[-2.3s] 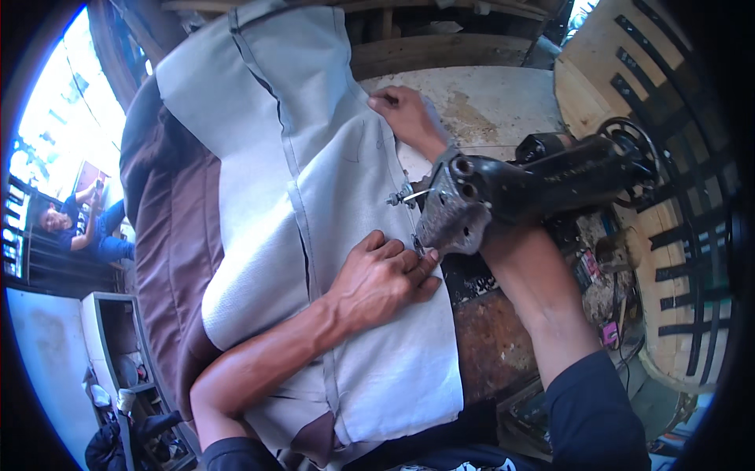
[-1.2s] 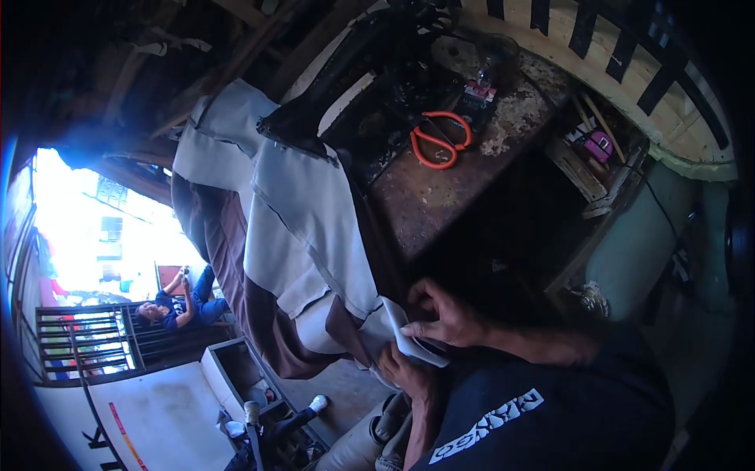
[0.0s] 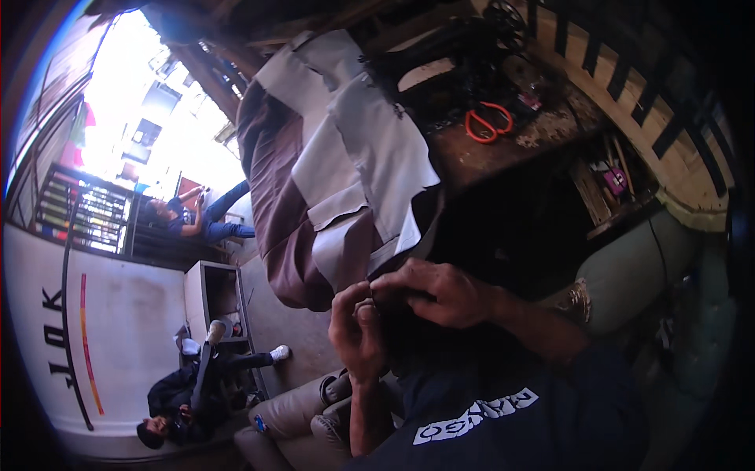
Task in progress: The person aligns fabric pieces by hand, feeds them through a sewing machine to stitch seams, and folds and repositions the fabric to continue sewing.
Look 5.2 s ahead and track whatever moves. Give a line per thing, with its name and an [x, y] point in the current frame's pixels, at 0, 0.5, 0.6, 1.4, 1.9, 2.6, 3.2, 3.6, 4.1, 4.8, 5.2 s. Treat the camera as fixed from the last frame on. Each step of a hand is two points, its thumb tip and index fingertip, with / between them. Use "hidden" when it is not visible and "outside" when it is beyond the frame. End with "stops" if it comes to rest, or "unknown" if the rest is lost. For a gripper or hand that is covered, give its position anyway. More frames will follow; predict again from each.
grey and brown fabric seat cover: [336, 177] [320, 187] [316, 180] [300, 189] [291, 190] [337, 180] [341, 158] [343, 153] [342, 153] [349, 146] [344, 160]
left hand: [363, 302]/[357, 285] [367, 300]/[367, 293] [381, 321]/[379, 317] [359, 310]/[358, 303] [340, 304]/[338, 292] [322, 277]/[315, 264] [301, 240]/[284, 229] [297, 247]/[281, 235] [299, 246]/[282, 234] unknown
right hand: [404, 307]/[379, 285] [391, 317]/[377, 291] [407, 321]/[402, 297] [371, 321]/[349, 307] [353, 302]/[337, 295] [451, 315]/[461, 306] [439, 237]/[452, 223] [441, 239]/[450, 238] [425, 216]/[404, 199] [443, 243]/[436, 226] [445, 247]/[439, 226]

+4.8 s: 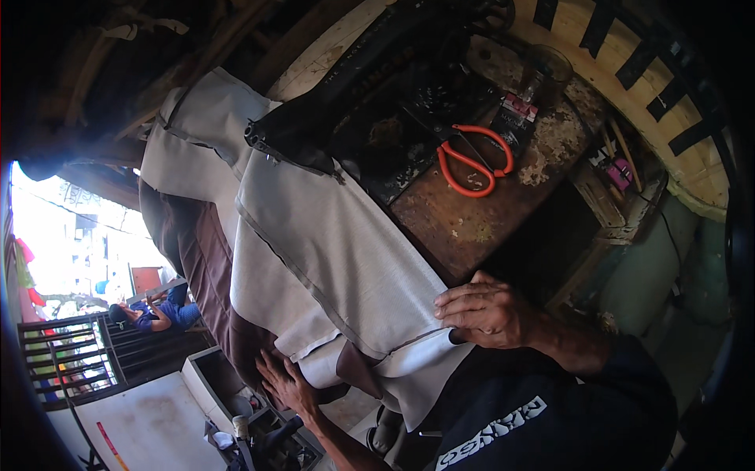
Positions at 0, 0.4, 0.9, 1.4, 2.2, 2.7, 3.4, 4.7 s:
grey and brown fabric seat cover: [289, 253] [288, 255] [287, 254] [284, 233] [274, 222] [278, 218] [272, 203] [294, 263]
right hand: [455, 336]/[442, 324] [458, 337]/[445, 321] [463, 335]/[452, 322] [469, 332]/[457, 321] [313, 153]/[318, 143] [296, 137]/[301, 128] [278, 117]/[288, 108] [450, 303]/[462, 279]

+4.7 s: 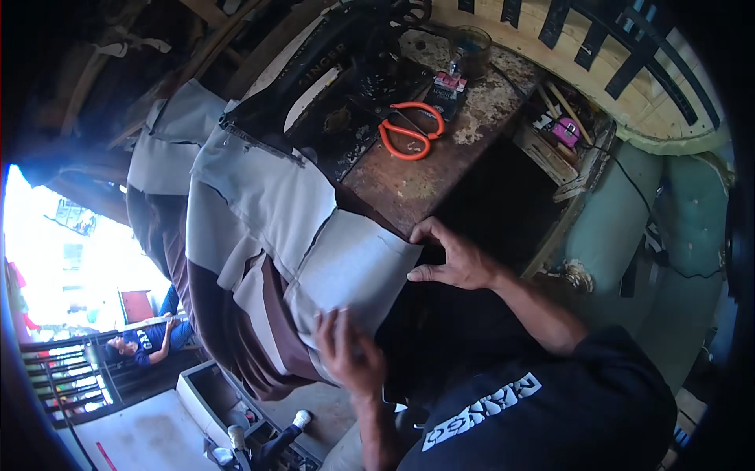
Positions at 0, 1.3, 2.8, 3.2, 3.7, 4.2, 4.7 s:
grey and brown fabric seat cover: [260, 241] [276, 265] [256, 245] [256, 245] [256, 241] [252, 242] [251, 235]
left hand: [350, 327]/[343, 306] [421, 317]/[430, 307] [253, 293]/[243, 273] [249, 298]/[238, 278] [238, 297]/[234, 283] [240, 296]/[235, 285] [321, 255]/[302, 231]
right hand: [404, 266]/[414, 246] [438, 291]/[432, 294] [434, 302]/[444, 316] [438, 308]/[443, 322] [442, 306]/[446, 319] [437, 305]/[442, 316] [409, 277]/[415, 283]

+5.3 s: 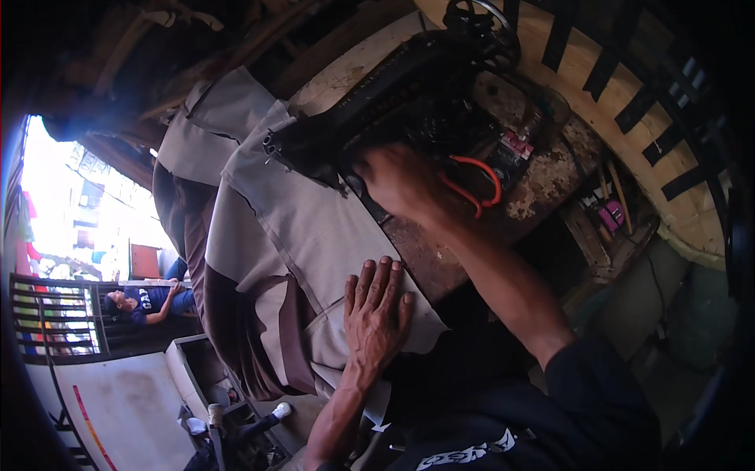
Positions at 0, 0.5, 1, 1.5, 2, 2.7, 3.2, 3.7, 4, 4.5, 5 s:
grey and brown fabric seat cover: [277, 247] [276, 240] [275, 230] [267, 217] [266, 208] [261, 230] [260, 239] [259, 240] [257, 245] [257, 246] [256, 239]
left hand: [406, 298]/[395, 265] [406, 300]/[399, 265] [390, 278]/[384, 243] [375, 258]/[368, 220] [371, 240]/[361, 213] [361, 228]/[360, 200] [360, 228]/[359, 197] [362, 231]/[358, 196] [362, 230]/[358, 195] [365, 229]/[360, 199] [363, 224]/[358, 203]
right hand: [358, 179]/[365, 181] [322, 162]/[312, 138] [305, 150]/[305, 136] [298, 141]/[303, 133] [292, 133]/[298, 124] [362, 180]/[349, 169] [419, 291]/[410, 285] [422, 294]/[406, 288] [423, 297]/[412, 288] [423, 311]/[413, 284] [419, 309]/[415, 278]

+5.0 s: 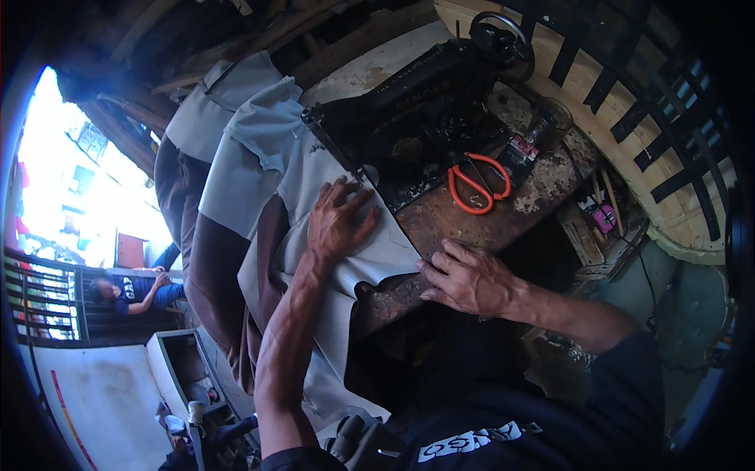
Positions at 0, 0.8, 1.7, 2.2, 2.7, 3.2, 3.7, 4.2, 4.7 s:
grey and brown fabric seat cover: [265, 218] [258, 209] [257, 194] [257, 188] [253, 188] [252, 187] [251, 186] [254, 188] [252, 208]
left hand: [373, 213]/[368, 192] [352, 192]/[344, 182] [342, 176]/[340, 156] [333, 168]/[337, 147] [328, 166]/[330, 147] [326, 164]/[327, 143] [325, 163]/[326, 143] [325, 162]/[324, 141] [311, 152]/[306, 146]
right hand: [427, 295]/[424, 265] [415, 270]/[413, 242] [404, 252]/[395, 220] [389, 234]/[388, 206] [384, 228]/[385, 198] [379, 222]/[376, 192] [378, 221]/[376, 192] [378, 219]/[376, 188] [393, 154]/[390, 144]

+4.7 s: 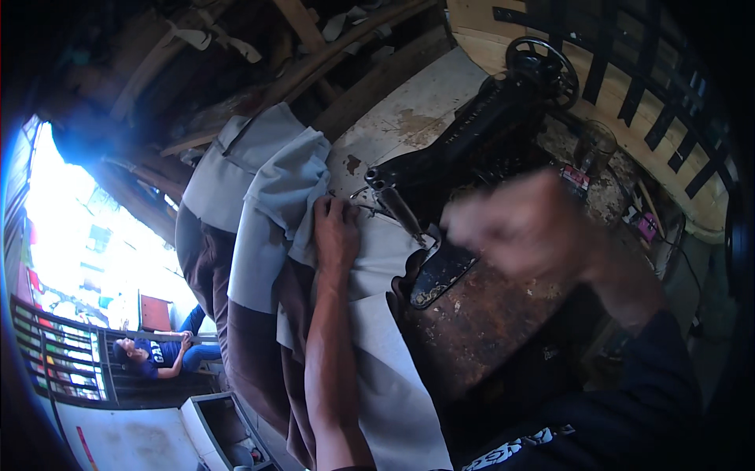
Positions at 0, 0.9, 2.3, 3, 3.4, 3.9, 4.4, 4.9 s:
grey and brown fabric seat cover: [293, 277] [298, 291] [361, 371] [354, 358] [353, 360] [368, 365] [369, 355] [369, 351]
left hand: [351, 208]/[345, 203] [261, 291]/[253, 277] [350, 449]/[321, 440] [436, 306]/[427, 273] [432, 309]/[431, 276] [438, 309]/[436, 274] [440, 313]/[440, 275] [447, 316]/[445, 277]
right hand: [477, 214]/[467, 200] [422, 190]/[424, 206] [497, 421]/[478, 423] [450, 454]/[453, 453] [455, 416]/[446, 398] [487, 426]/[472, 414] [491, 412]/[481, 400] [521, 391]/[512, 385]

